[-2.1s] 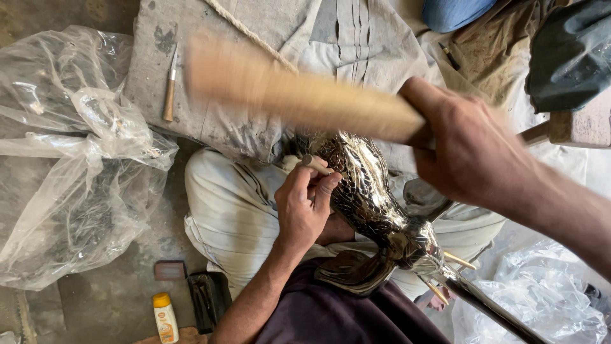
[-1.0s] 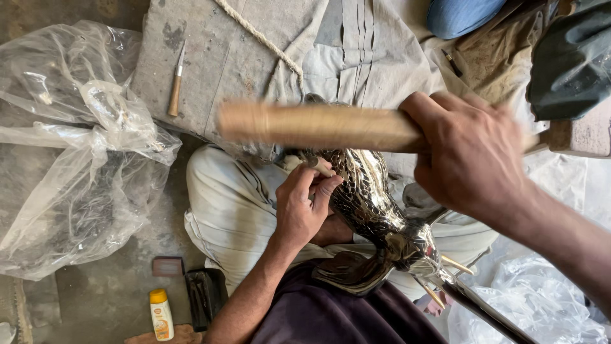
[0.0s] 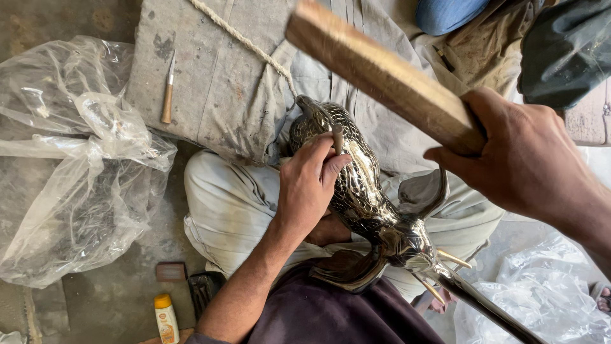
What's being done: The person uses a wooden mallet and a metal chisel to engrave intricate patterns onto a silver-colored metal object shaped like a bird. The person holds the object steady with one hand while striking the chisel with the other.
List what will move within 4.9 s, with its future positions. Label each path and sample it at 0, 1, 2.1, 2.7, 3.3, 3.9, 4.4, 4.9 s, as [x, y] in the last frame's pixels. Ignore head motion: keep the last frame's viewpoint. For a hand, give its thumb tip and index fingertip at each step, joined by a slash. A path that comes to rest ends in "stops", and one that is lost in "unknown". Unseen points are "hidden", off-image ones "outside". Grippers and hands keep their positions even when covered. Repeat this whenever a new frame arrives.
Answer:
wooden mallet stick: [401, 91] [381, 91] [388, 136] [393, 95] [398, 102] [373, 117] [468, 125] [514, 203]
small wooden-handled chisel: [338, 143] [337, 140] [341, 151] [343, 148] [333, 152] [334, 154] [273, 161] [249, 226]
left hand: [349, 156]/[341, 142] [349, 157]/[339, 140] [349, 162]/[342, 146] [351, 167]/[343, 148] [345, 166]/[335, 161] [346, 169]/[336, 162] [292, 171]/[284, 163] [266, 230]/[258, 224]
right hand: [439, 163]/[476, 138] [439, 148]/[463, 139] [437, 164]/[461, 155] [441, 162]/[462, 152] [440, 171]/[465, 144] [433, 143]/[446, 132] [485, 183]/[509, 164] [472, 227]/[475, 230]

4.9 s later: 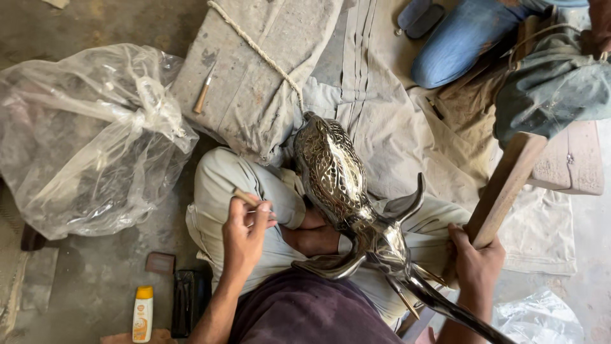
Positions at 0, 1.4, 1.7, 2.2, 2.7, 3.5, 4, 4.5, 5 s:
wooden mallet stick: [492, 205] [507, 141] [424, 91] [411, 110] [415, 121] [412, 135] [384, 142] [410, 124] [409, 98]
small wooden-handled chisel: [252, 202] [352, 133] [354, 130] [351, 133] [354, 133] [284, 127] [235, 168] [306, 134] [350, 135]
left hand: [265, 205]/[260, 203] [362, 140]/[352, 133] [363, 138]/[353, 133] [359, 141]/[351, 139] [363, 141]/[355, 133] [296, 130]/[287, 122] [247, 165]/[235, 160] [318, 138]/[311, 133] [361, 143]/[355, 137]
right hand: [455, 228]/[461, 233] [471, 182]/[484, 180] [439, 140]/[458, 113] [442, 121]/[440, 111] [439, 129]/[436, 119] [431, 140]/[431, 135] [398, 126]/[378, 127] [432, 131]/[429, 118] [434, 130]/[442, 109]

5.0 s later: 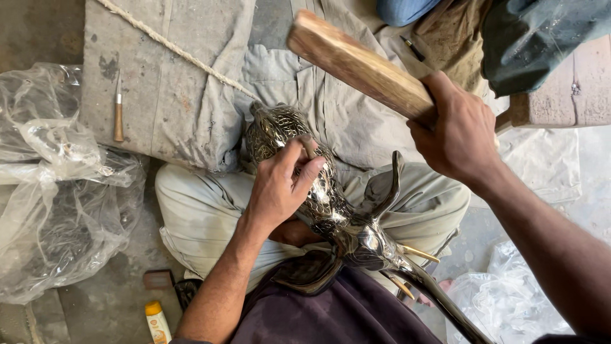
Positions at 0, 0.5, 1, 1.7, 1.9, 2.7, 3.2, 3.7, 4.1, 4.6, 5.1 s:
wooden mallet stick: [382, 81] [377, 52] [361, 99] [371, 120] [372, 67] [376, 114] [356, 96] [362, 84] [368, 121] [372, 68] [383, 64]
right hand: [415, 120]/[424, 94] [390, 114]/[384, 83] [400, 111]/[397, 99] [406, 125]/[399, 109] [395, 128]/[398, 114] [409, 123]/[409, 118] [409, 128]/[406, 117] [412, 127]/[415, 102] [403, 124]/[394, 107] [391, 120]/[397, 102] [396, 123]/[396, 106]

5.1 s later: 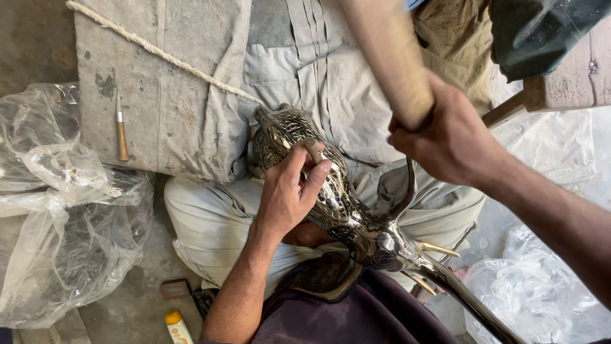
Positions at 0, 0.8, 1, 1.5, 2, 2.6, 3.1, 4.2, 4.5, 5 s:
wooden mallet stick: [391, 62] [359, 109] [361, 76] [394, 134] [406, 150] [501, 159] [494, 159] [366, 132] [363, 114] [344, 106]
small wooden-handled chisel: [315, 154] [313, 155] [314, 154] [318, 158] [304, 159] [265, 201] [284, 168] [314, 157] stops
left hand: [327, 163]/[322, 148] [329, 165]/[320, 154] [328, 164]/[321, 145] [328, 165]/[325, 148] [312, 168]/[310, 153] [277, 205]/[269, 189] [299, 174]/[290, 162] [324, 171]/[323, 157] [323, 171]/[319, 158] [322, 170]/[318, 162]
right hand: [408, 124]/[407, 107] [410, 132]/[410, 118] [409, 129]/[413, 116] [427, 131]/[426, 134] [447, 167]/[450, 156] [465, 180]/[468, 189] [464, 188]/[475, 175] [435, 156]/[419, 125] [454, 153]/[438, 111] [426, 146]/[417, 110]

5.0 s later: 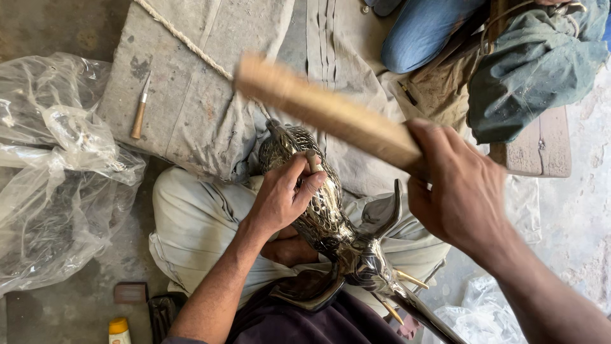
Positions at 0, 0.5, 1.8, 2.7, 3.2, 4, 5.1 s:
wooden mallet stick: [353, 122] [364, 151] [372, 146] [356, 132] [363, 123] [364, 144] [367, 76]
right hand: [414, 164]/[411, 134] [415, 169]/[405, 142] [425, 167]/[419, 147] [414, 162]/[414, 142] [418, 163]/[420, 143] [424, 171]/[424, 142] [392, 153]/[393, 138]

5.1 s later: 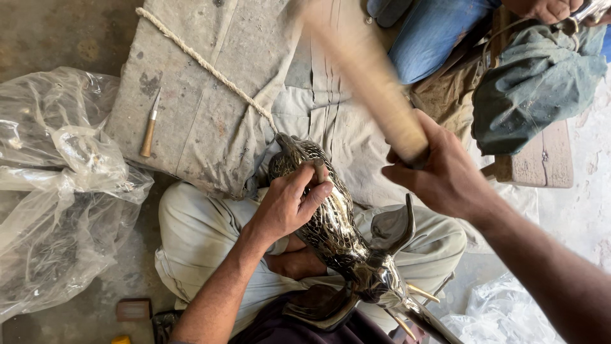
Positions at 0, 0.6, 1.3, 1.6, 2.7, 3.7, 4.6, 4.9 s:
wooden mallet stick: [374, 91] [388, 89] [464, 212] [472, 212] [462, 205] [349, 121] [375, 143] [376, 140]
small wooden-handled chisel: [320, 173] [321, 175] [224, 221] [241, 236] [312, 170] [327, 170] stops
left hand: [328, 186]/[326, 179] [328, 186]/[326, 175] [238, 221]/[232, 212] [254, 239]/[248, 226] [332, 179]/[313, 164] [340, 180]/[329, 174] [337, 177]/[327, 172] [336, 177]/[325, 170]
right hand: [400, 167]/[401, 153] [399, 169]/[400, 151] [443, 240]/[448, 237] [438, 235]/[437, 241] [435, 235]/[439, 241] [417, 162]/[414, 140] [416, 147]/[417, 136] [417, 146]/[415, 135]

